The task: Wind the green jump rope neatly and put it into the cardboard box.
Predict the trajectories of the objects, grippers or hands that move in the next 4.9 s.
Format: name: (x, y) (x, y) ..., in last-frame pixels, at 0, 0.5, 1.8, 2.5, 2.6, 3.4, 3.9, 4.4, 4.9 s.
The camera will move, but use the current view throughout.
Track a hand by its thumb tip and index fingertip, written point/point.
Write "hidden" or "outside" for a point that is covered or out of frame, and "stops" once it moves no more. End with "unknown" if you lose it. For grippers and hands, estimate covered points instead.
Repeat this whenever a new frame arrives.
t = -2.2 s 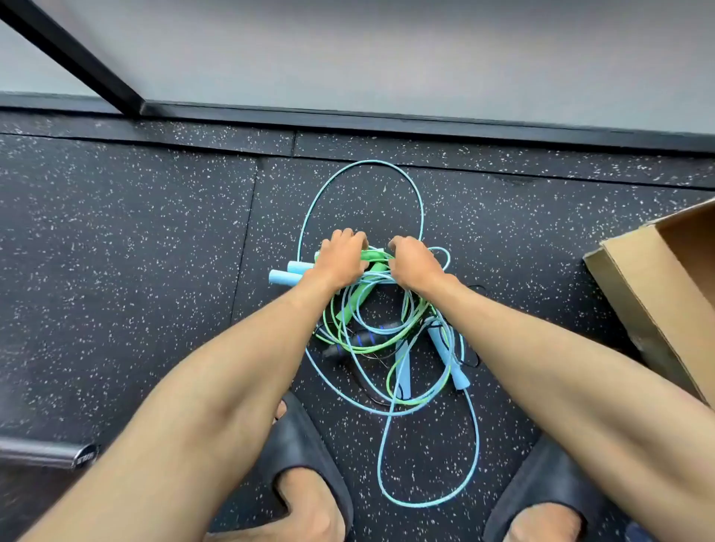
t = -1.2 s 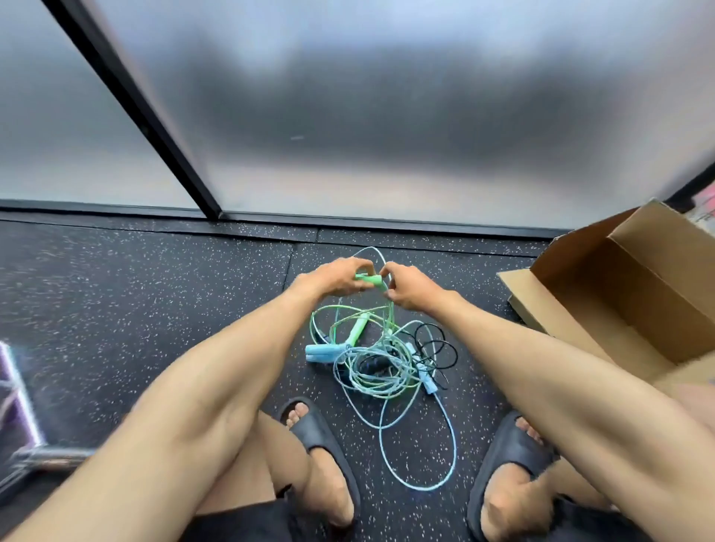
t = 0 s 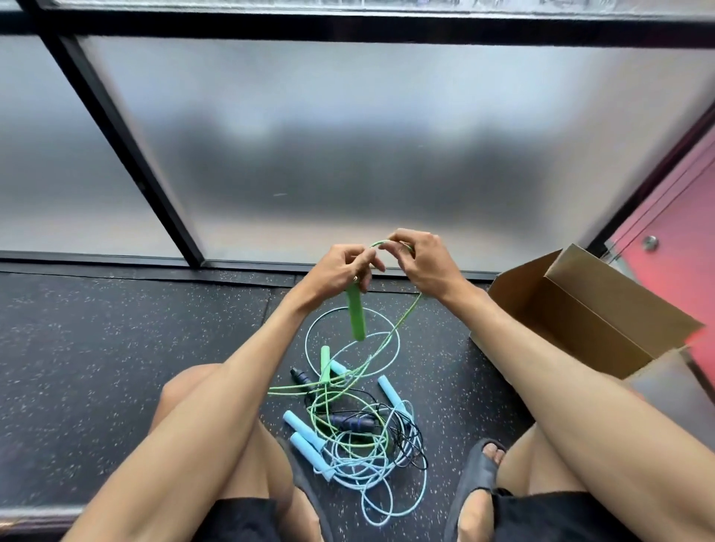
green jump rope: (357, 318) (357, 315) (359, 316) (355, 312) (357, 313) (352, 297) (355, 286) (353, 287) (342, 288)
left hand: (374, 250)/(379, 270) (379, 236)/(389, 252) (354, 224)/(363, 231) (392, 238)/(370, 258) (390, 234)/(366, 250) (336, 197)/(344, 217) (321, 198)/(337, 203) (317, 198)/(334, 199) (330, 200)/(344, 206)
right hand: (386, 243)/(384, 252) (407, 240)/(399, 247) (366, 269)/(365, 281) (404, 232)/(396, 232) (406, 247)/(392, 239) (369, 267)/(370, 274) (372, 267)/(377, 278) (379, 299)/(382, 301) (369, 266)/(371, 276)

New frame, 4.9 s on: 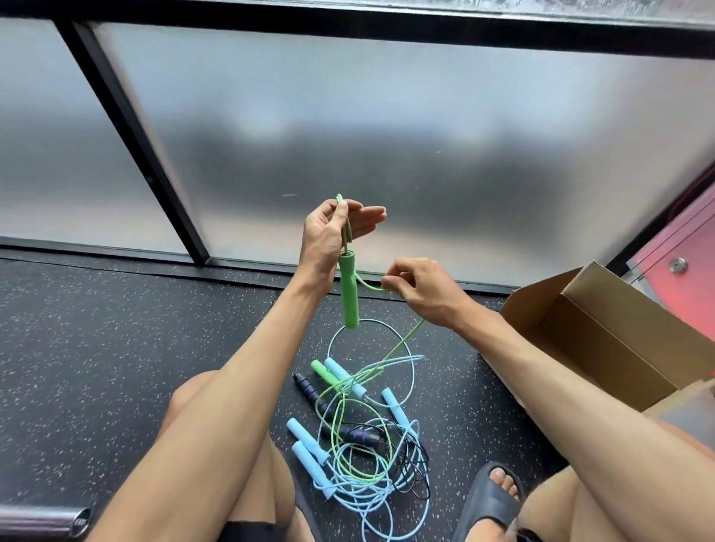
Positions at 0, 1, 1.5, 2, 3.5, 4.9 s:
green jump rope: (353, 300) (360, 318) (357, 305) (378, 304) (361, 296) (363, 285)
left hand: (345, 204)/(360, 212) (395, 241)/(369, 259) (361, 212)/(362, 239) (400, 244)/(409, 282) (363, 235)/(372, 256) (342, 210)/(356, 216)
right hand: (383, 278)/(385, 288) (407, 263)/(403, 270) (388, 283)/(392, 285) (440, 206)/(433, 208) (460, 246)/(449, 249) (393, 306)/(399, 303)

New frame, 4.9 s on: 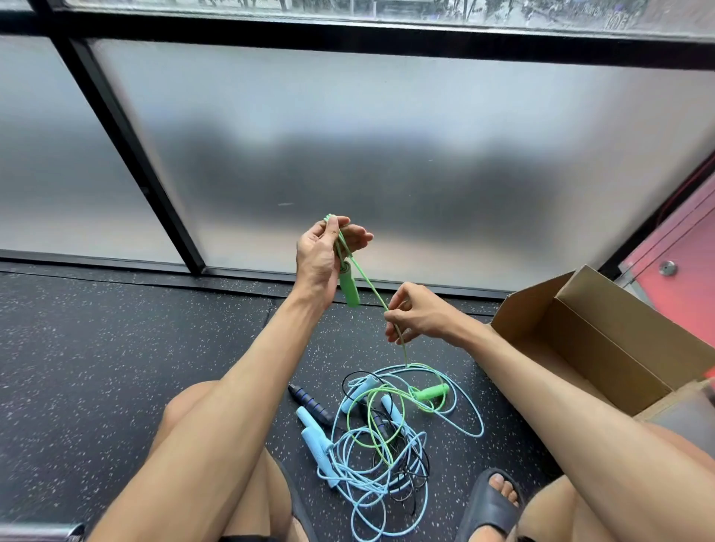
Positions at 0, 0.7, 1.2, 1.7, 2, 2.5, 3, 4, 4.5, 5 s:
green jump rope: (357, 293) (354, 302) (351, 304) (367, 318) (375, 299) (351, 297) (357, 320) (364, 316) (378, 309) (382, 311)
left hand: (336, 219)/(349, 224) (370, 253)/(372, 265) (353, 243)/(358, 257) (386, 249)/(376, 275) (355, 219)/(364, 236) (332, 220)/(347, 227) (380, 260)/(382, 277) (369, 232)/(355, 257) (337, 230)/(331, 249) (359, 229)/(353, 249)
right hand: (388, 313)/(394, 310) (392, 275)/(392, 284) (391, 277)/(392, 288) (409, 253)/(419, 264) (400, 294)/(404, 294) (390, 315)/(395, 322) (391, 277)/(391, 291) (386, 316)/(388, 318) (423, 247)/(411, 255) (411, 291)/(416, 300)

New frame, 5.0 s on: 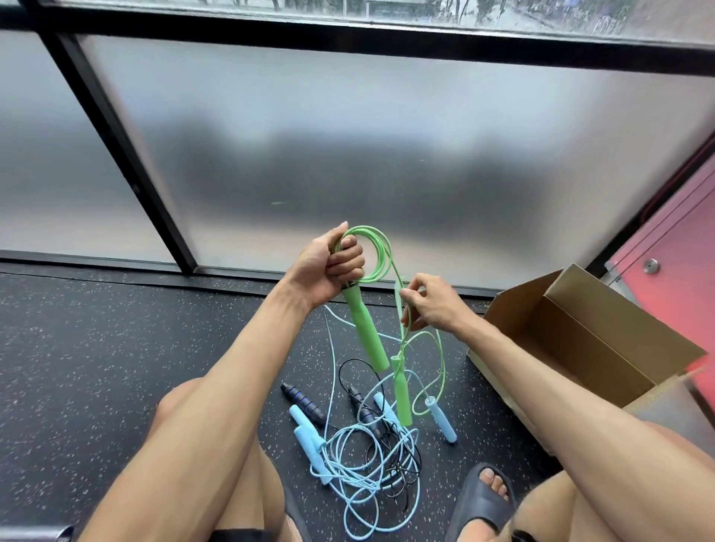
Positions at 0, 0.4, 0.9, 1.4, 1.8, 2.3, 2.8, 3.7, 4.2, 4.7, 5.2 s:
green jump rope: (373, 307) (366, 299) (350, 296) (355, 311) (360, 296) (358, 293) (367, 301) (371, 325) (368, 328) (347, 299) (357, 319)
left hand: (351, 226)/(345, 246) (340, 219)/(351, 228) (336, 221)/(347, 231) (368, 253)/(374, 269) (350, 237)/(360, 247) (344, 237)/(351, 250) (333, 238)/(340, 248) (381, 255)/(368, 268) (384, 261)/(365, 272) (323, 223)/(335, 226) (360, 269)/(366, 280)
right hand: (402, 288)/(408, 297) (383, 295)/(387, 307) (378, 304)/(380, 311) (378, 288)/(380, 296) (392, 287)/(400, 294) (402, 282)/(414, 272) (426, 267)/(422, 273) (395, 289)/(397, 277) (398, 277)/(396, 278) (380, 325)/(386, 327) (392, 270)/(391, 279)

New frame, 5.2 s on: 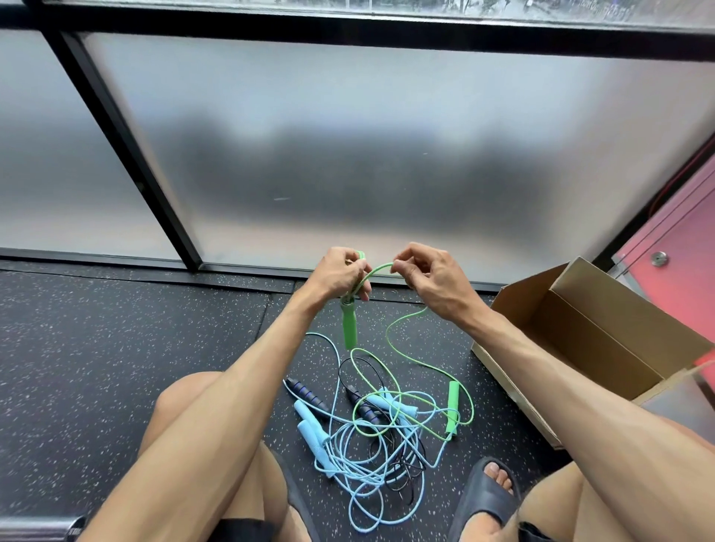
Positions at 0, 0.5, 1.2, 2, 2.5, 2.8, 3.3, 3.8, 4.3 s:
green jump rope: (360, 313) (372, 313) (349, 290) (367, 309) (367, 289) (343, 284) (354, 302) (364, 309) (370, 290)
left hand: (362, 263)/(369, 274) (383, 254)/(387, 275) (317, 216)/(332, 223) (387, 250)/(388, 283) (343, 216)/(358, 227) (322, 222)/(337, 226) (370, 256)/(374, 269) (391, 255)/(382, 282) (338, 219)/(356, 223)
right hand: (394, 264)/(393, 273) (415, 246)/(420, 258) (384, 323)/(392, 324) (406, 257)/(412, 264) (402, 290)/(404, 293) (386, 318)/(392, 317) (387, 284)/(390, 296) (400, 257)/(411, 267) (399, 307)/(403, 308)

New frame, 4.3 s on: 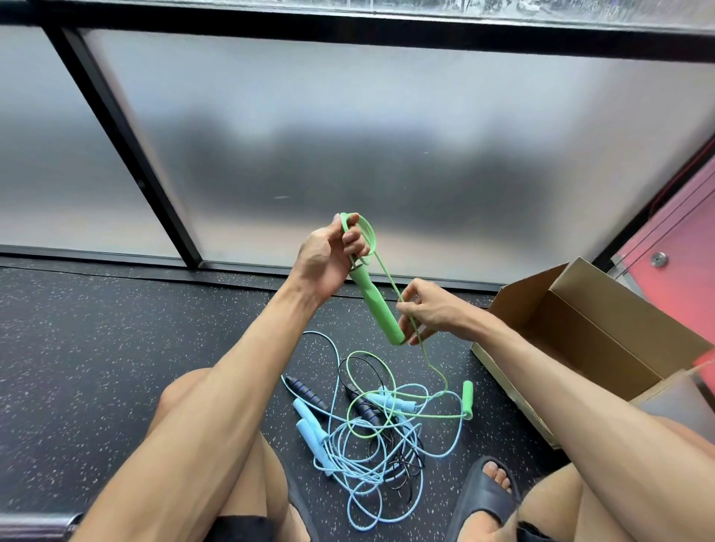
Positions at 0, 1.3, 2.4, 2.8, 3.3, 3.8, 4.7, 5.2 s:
green jump rope: (371, 288) (365, 319) (365, 282) (347, 278) (353, 291) (363, 306) (360, 280) (351, 274)
left hand: (340, 217)/(357, 221) (398, 267)/(380, 293) (340, 217)/(354, 223) (330, 213)/(350, 221) (360, 235)/(370, 249) (396, 257)/(386, 293) (339, 213)/(353, 221) (318, 209)/(329, 218)
right hand: (400, 305)/(403, 306) (394, 272)/(401, 277) (387, 315)/(393, 317) (384, 305)/(390, 317) (382, 293)/(385, 304) (395, 271)/(409, 272) (391, 296)/(394, 302) (391, 314)/(393, 315)

